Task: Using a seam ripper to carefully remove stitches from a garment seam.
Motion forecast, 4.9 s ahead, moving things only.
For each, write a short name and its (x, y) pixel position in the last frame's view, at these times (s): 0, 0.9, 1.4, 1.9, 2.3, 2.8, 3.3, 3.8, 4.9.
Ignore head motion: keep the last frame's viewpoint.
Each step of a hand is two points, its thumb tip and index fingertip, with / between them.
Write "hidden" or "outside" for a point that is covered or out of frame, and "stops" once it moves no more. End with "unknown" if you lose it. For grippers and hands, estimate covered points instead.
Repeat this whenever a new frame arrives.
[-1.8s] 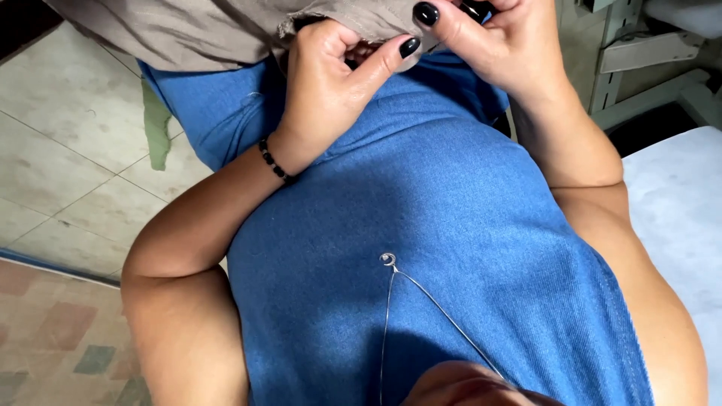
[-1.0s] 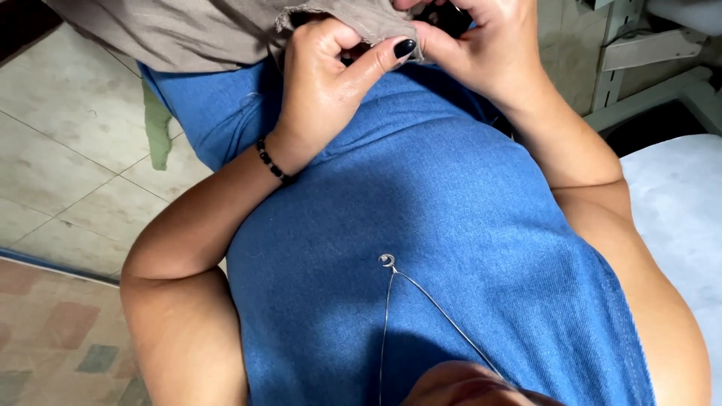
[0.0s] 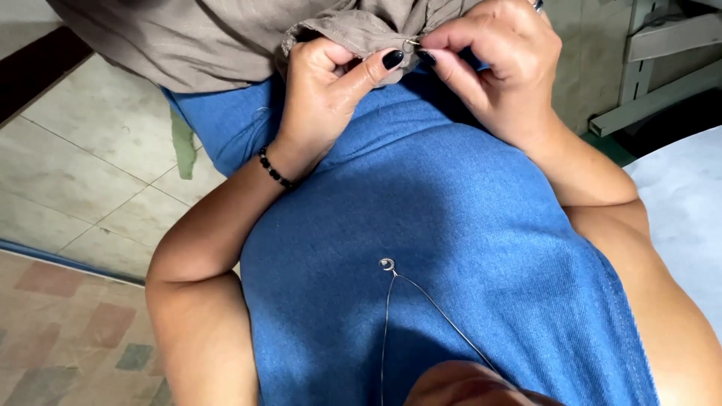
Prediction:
seam ripper with dark handle: (416, 43) (417, 44) (418, 44) (419, 45) (419, 47) (419, 47) (426, 41) (430, 26) (424, 20)
left hand: (396, 57)/(401, 52) (401, 57)/(403, 65) (401, 57)/(404, 64) (404, 59)/(404, 68) (406, 59)/(404, 70) (405, 58)/(405, 70) (405, 57)/(404, 69) (401, 68)/(392, 81) (408, 60)/(402, 70)
right hand: (431, 43)/(430, 44) (429, 43)/(430, 44) (429, 44)/(429, 49) (427, 43)/(429, 45) (426, 45)/(428, 50) (426, 45)/(428, 51) (436, 37)/(441, 47) (422, 43)/(410, 27) (414, 22)/(414, 37)

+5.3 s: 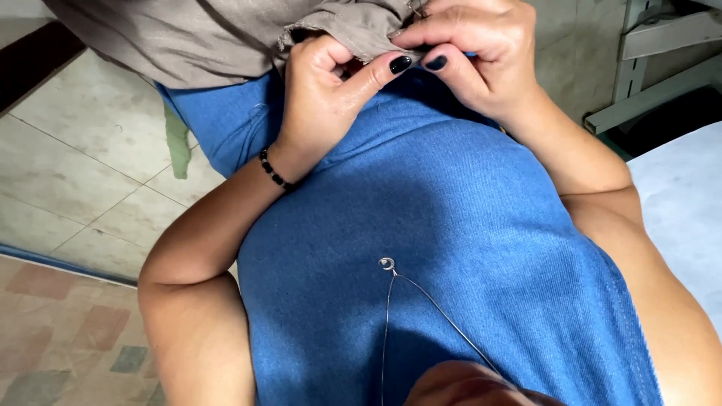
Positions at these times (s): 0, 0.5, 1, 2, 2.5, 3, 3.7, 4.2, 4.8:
seam ripper with dark handle: (419, 12) (432, 27) (445, 40) (423, 48) stops
left hand: (403, 60)/(389, 63) (402, 59)/(376, 85) (401, 62)/(375, 95) (403, 64)/(365, 103) (404, 64)/(371, 98) (406, 65)/(363, 104) (404, 66)/(381, 85) (406, 67)/(373, 94) (409, 65)/(376, 94)
right hand: (435, 45)/(399, 38) (451, 35)/(407, 38) (467, 35)/(463, 30) (441, 48)/(435, 42) (439, 52)/(436, 46) stops

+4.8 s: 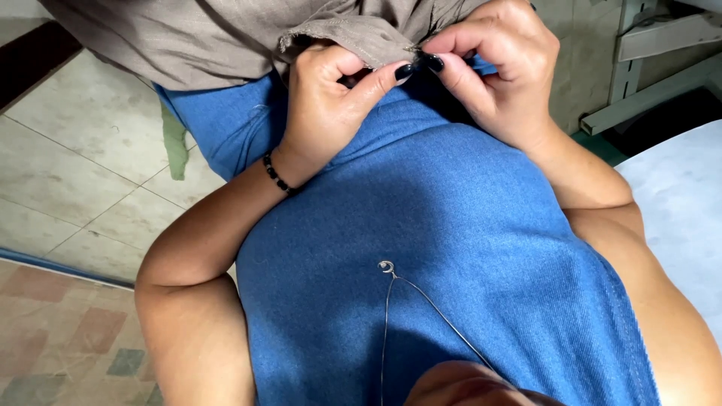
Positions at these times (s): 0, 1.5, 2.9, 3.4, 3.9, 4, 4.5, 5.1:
grey-brown garment: (255, 36) (232, 12) (235, 17) (240, 17) (247, 20) stops
seam ripper with dark handle: (421, 52) hidden hidden hidden (417, 40) (415, 39) (410, 41) (406, 40)
left hand: (408, 67)/(376, 95) (370, 47)/(367, 30) (383, 52)/(377, 50) (383, 49)/(379, 63) (386, 57)/(390, 54) stops
right hand: (435, 50)/(431, 50) (421, 77)/(393, 68) (386, 18)/(388, 10) outside (435, 29)/(432, 25) (433, 30)/(430, 26) (426, 37)/(424, 29) (421, 40)/(416, 32)

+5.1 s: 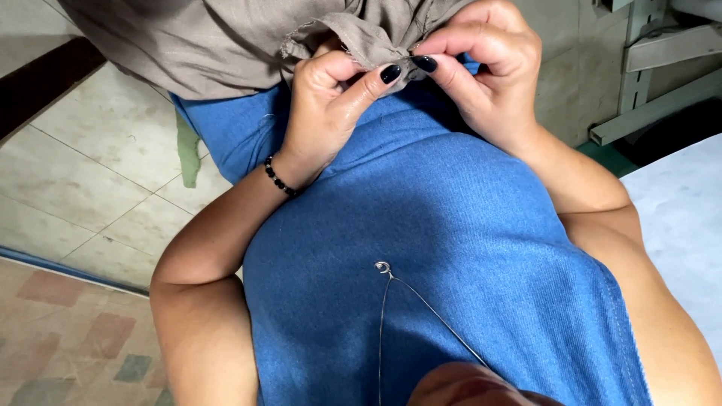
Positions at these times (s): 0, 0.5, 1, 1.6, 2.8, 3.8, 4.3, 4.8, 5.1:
seam ripper with dark handle: (412, 54) (412, 47) hidden hidden hidden (437, 44) (411, 43) stops
left hand: (396, 73)/(399, 68) (399, 75)/(403, 78) (391, 75)/(391, 63) (394, 66)/(390, 67) (396, 70)/(395, 85) (382, 54)/(332, 95) (377, 48)/(378, 71) (375, 42)/(350, 87) (378, 45)/(353, 89)
right hand: (426, 54)/(421, 46) (427, 39)/(425, 40) (492, 8)/(465, 4) (415, 30)/(413, 38) (410, 22)/(411, 34) (461, 31)/(450, 25) (427, 35)/(423, 38) (500, 4)/(498, 8) (426, 45)/(428, 40)

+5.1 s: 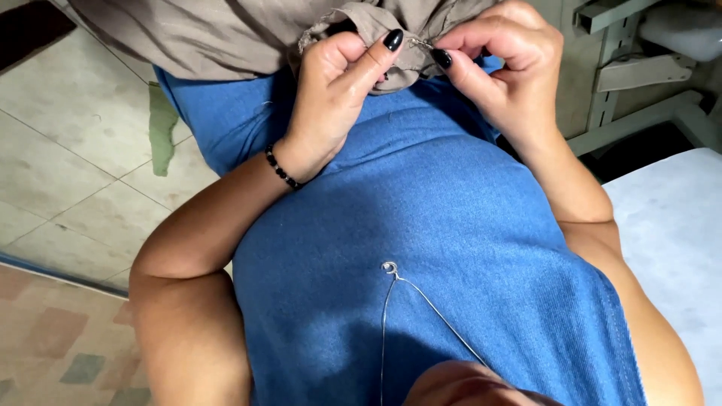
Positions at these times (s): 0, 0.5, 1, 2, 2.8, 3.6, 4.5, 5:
seam ripper with dark handle: (426, 45) (426, 46) (427, 46) (428, 45) (437, 18) hidden (444, 19) (436, 18)
left hand: (395, 42)/(364, 85) (398, 44)/(355, 86) (399, 43)/(360, 86) (398, 45)/(369, 84) (406, 80)/(365, 110) (408, 80)/(359, 114) (409, 74)/(382, 102) (411, 75)/(396, 93)
right hand: (442, 47)/(442, 42) (441, 45)/(440, 45) (440, 46)/(440, 43) (438, 41)/(441, 40) (428, 44)/(427, 51) (423, 30)/(426, 45) (430, 41)/(429, 47) (419, 42)/(419, 45)

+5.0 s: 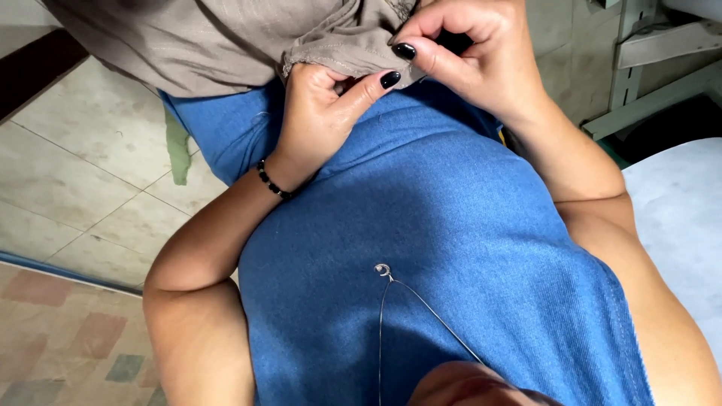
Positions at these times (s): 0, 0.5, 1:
seam ripper with dark handle: (416, 13) (408, 13) (430, 65)
left hand: (395, 74)/(383, 92) (397, 74)/(401, 69) (380, 64)/(352, 110)
right hand: (401, 39)/(403, 42) (397, 53)/(397, 37) (443, 59)/(439, 54)

